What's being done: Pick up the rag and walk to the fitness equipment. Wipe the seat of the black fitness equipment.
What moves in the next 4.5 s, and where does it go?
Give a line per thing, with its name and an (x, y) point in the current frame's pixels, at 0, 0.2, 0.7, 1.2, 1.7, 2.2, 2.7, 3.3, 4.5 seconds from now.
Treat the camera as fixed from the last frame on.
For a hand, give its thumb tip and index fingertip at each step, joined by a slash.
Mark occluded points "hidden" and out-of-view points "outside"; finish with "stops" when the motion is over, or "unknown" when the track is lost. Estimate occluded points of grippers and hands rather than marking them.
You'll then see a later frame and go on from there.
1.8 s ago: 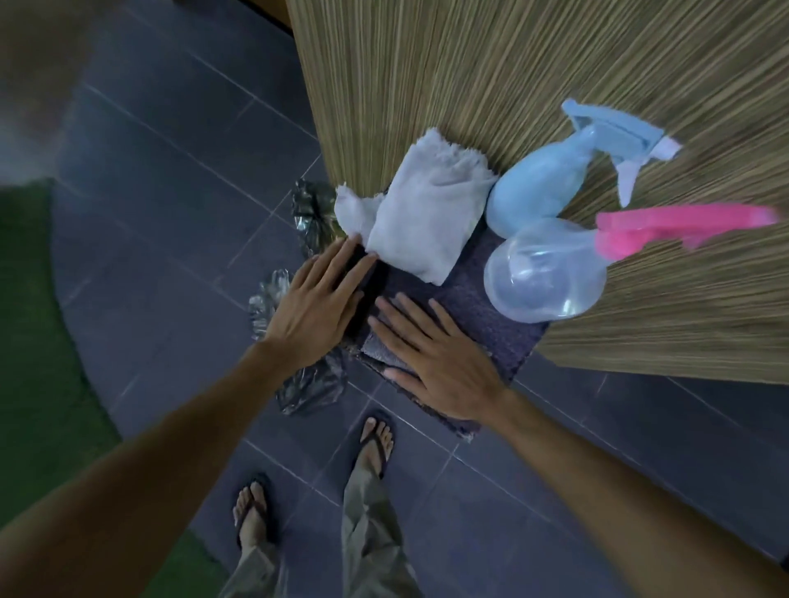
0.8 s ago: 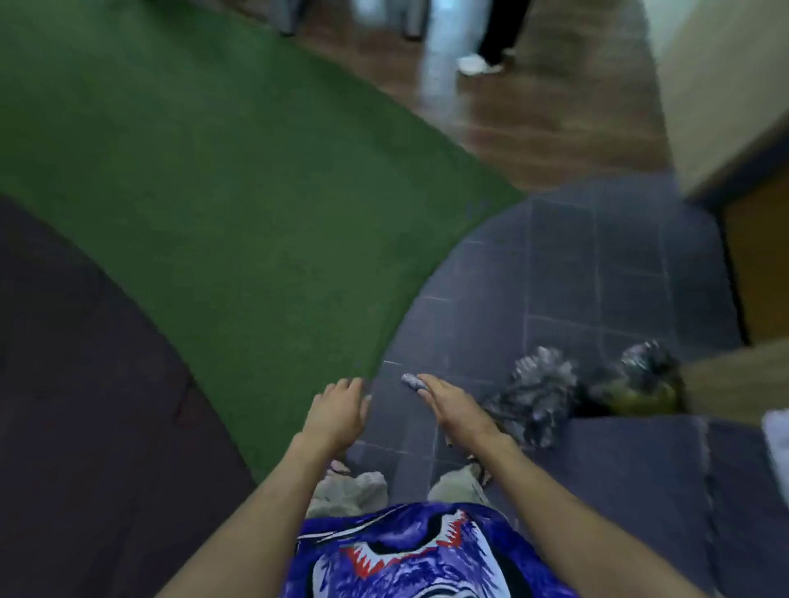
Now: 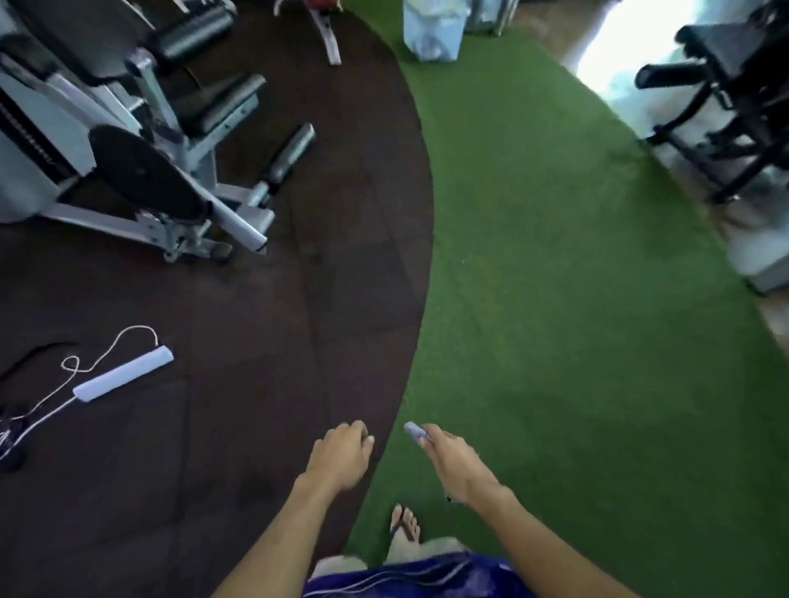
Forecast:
folded grey rag: (419, 434) (421, 343) (418, 181) (417, 85) (377, 43) (328, 12) (252, 9) (175, 25) (154, 118)
left hand: (371, 433)/(363, 437) (369, 349)/(364, 357) (383, 180)/(379, 189) (396, 84)/(394, 95) (359, 43)/(357, 52) (315, 17)/(314, 25) (248, 18)/(250, 28) (183, 37)/(185, 45) (203, 93)/(204, 99)
right hand: (424, 434)/(424, 432) (433, 356)/(425, 343) (421, 183)/(419, 186) (417, 83)/(417, 92) (377, 42)/(376, 50) (329, 9)/(329, 21) (251, 7)/(251, 16) (173, 22)/(174, 32) (158, 114)/(147, 122)

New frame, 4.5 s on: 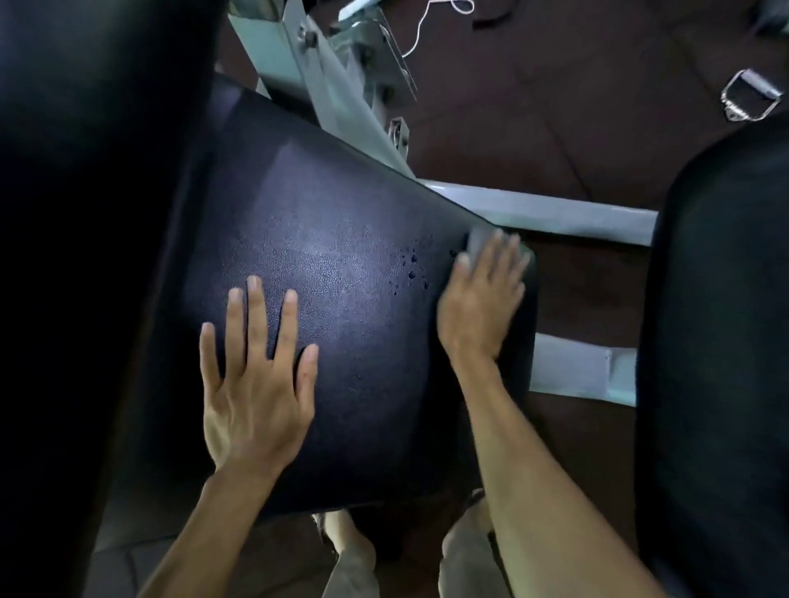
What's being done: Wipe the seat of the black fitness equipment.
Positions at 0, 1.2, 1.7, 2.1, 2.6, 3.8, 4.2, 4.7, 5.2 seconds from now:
folded grey rag: (487, 261) (389, 360) (375, 392) (399, 273) (467, 263) (386, 391) (350, 201) (365, 304) (410, 384)
left hand: (306, 349)/(279, 295) (303, 348)/(279, 294) (301, 348)/(278, 293) (299, 344)/(279, 293) (302, 346)/(280, 293) (386, 404)/(372, 348) (358, 192)/(343, 146) (380, 296)/(370, 246) (417, 393)/(409, 338)
right hand: (467, 258)/(499, 238) (364, 396)/(376, 341) (343, 428)/(358, 371) (383, 268)/(409, 229) (450, 247)/(482, 223) (430, 362)/(451, 320) (429, 364)/(450, 321) (431, 365)/(453, 320) (460, 396)/(477, 348)

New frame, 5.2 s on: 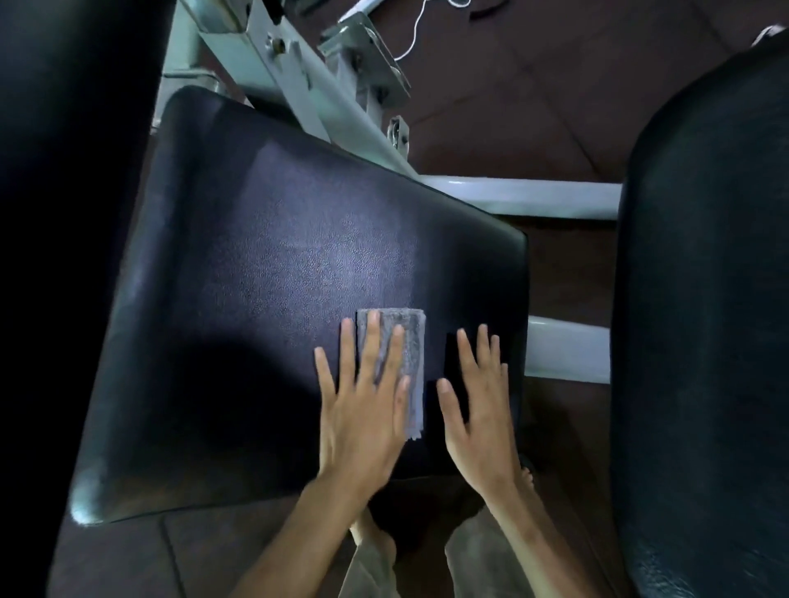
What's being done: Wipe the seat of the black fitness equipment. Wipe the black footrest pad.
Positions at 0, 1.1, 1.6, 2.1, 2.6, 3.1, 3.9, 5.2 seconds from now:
folded grey rag: (394, 367) (400, 353) (403, 357) outside outside hidden outside outside
left hand: (401, 376)/(391, 323) (319, 338)/(291, 291) (334, 388)/(316, 342) outside unknown
right hand: (444, 378)/(462, 330) (362, 360)/(390, 303) (405, 369)/(420, 327) outside unknown

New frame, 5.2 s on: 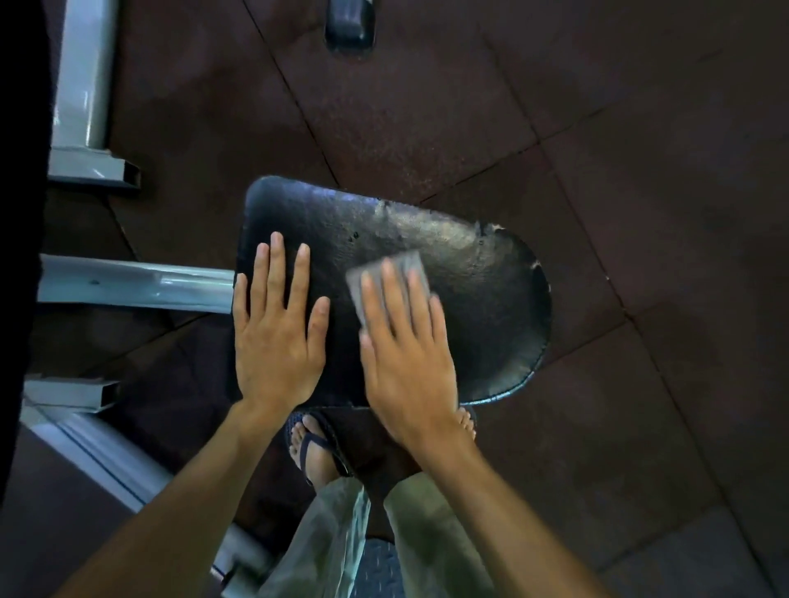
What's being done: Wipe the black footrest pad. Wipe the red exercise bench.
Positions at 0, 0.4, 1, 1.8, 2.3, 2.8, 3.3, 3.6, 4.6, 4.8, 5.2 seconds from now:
folded grey rag: (392, 302) (414, 275) (375, 297) (389, 282) (389, 292) (402, 275) (451, 260) (436, 328) outside outside outside
left hand: (320, 297)/(298, 248) (322, 298)/(298, 251) (388, 277)/(384, 226) (407, 286)/(408, 233) (424, 299)/(397, 251) (333, 286)/(314, 238) (336, 285)/(314, 235) (337, 286)/(315, 236) outside outside outside
right hand: (376, 332)/(380, 278) (387, 289)/(409, 237) (480, 278)/(507, 233) (480, 280)/(508, 233) (480, 280)/(509, 236) (362, 289)/(391, 237) (397, 266)/(436, 218) (416, 354)/(427, 300) outside outside outside

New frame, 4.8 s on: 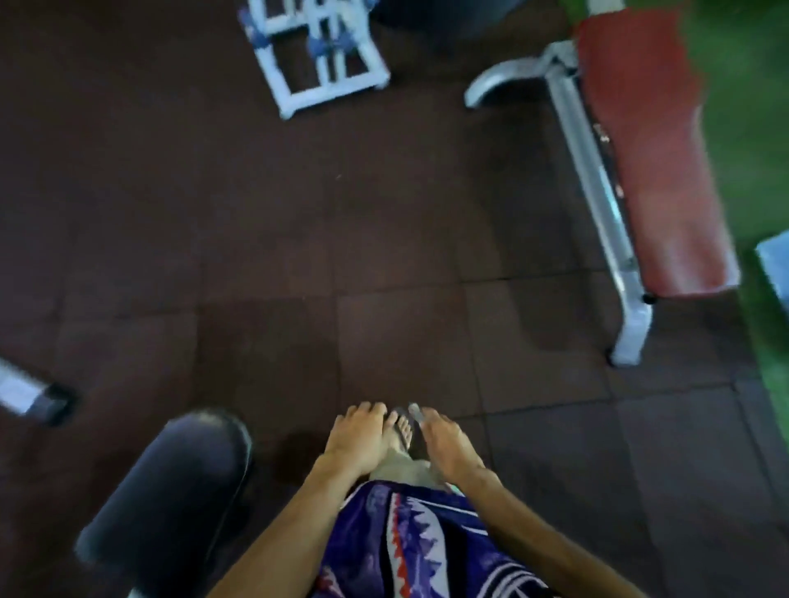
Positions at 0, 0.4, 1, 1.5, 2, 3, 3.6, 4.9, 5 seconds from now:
folded grey rag: (417, 414) (540, 297) (687, 220) (713, 241) (693, 268) (729, 243) (681, 205) (686, 164) (661, 152)
left hand: (391, 417)/(384, 413) (520, 289)/(507, 290) (678, 182)/(667, 184) (689, 187)/(695, 184) (682, 182)/(698, 170) (681, 183)/(700, 171) (681, 183)/(699, 171) (689, 172)/(707, 164) (659, 163)/(677, 153)
right hand: (427, 439)/(419, 414) (535, 308)/(535, 302) (688, 217)/(679, 216) (716, 240)/(725, 246) (688, 258)/(706, 269) (730, 231)/(743, 244) (667, 196)/(683, 195) (688, 224)/(708, 229) (688, 221)/(708, 228)

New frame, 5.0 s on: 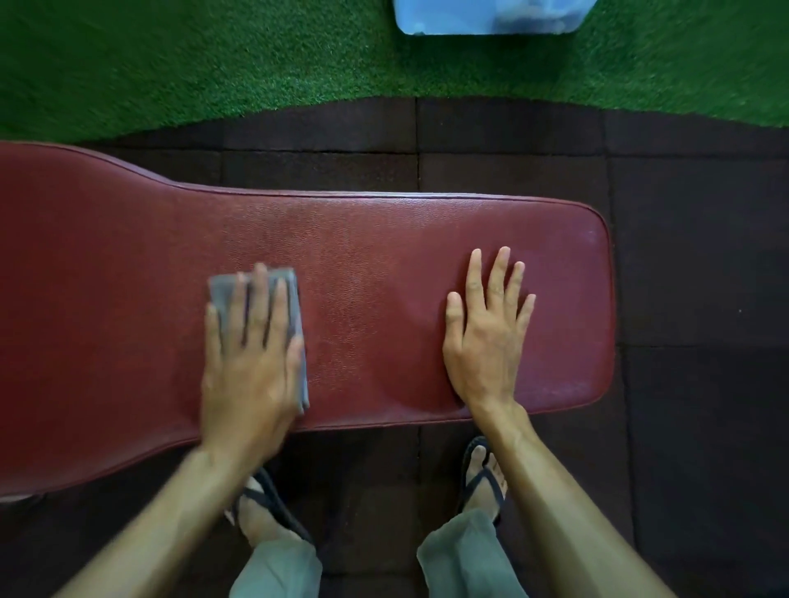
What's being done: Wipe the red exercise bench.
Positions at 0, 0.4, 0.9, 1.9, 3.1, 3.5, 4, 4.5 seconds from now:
folded grey rag: (259, 330) (175, 259) (68, 290) outside outside outside (104, 360) (283, 350)
left hand: (291, 339)/(270, 283) (203, 261)/(175, 205) (108, 287)/(78, 229) outside outside outside (150, 375)/(116, 313) (316, 363)/(293, 306)
right hand: (457, 296)/(481, 252) (386, 305)/(412, 257) (318, 291)/(344, 244) (152, 282)/(178, 231) outside/(14, 236) (100, 312)/(137, 254) (248, 324)/(284, 265) (425, 338)/(456, 285)

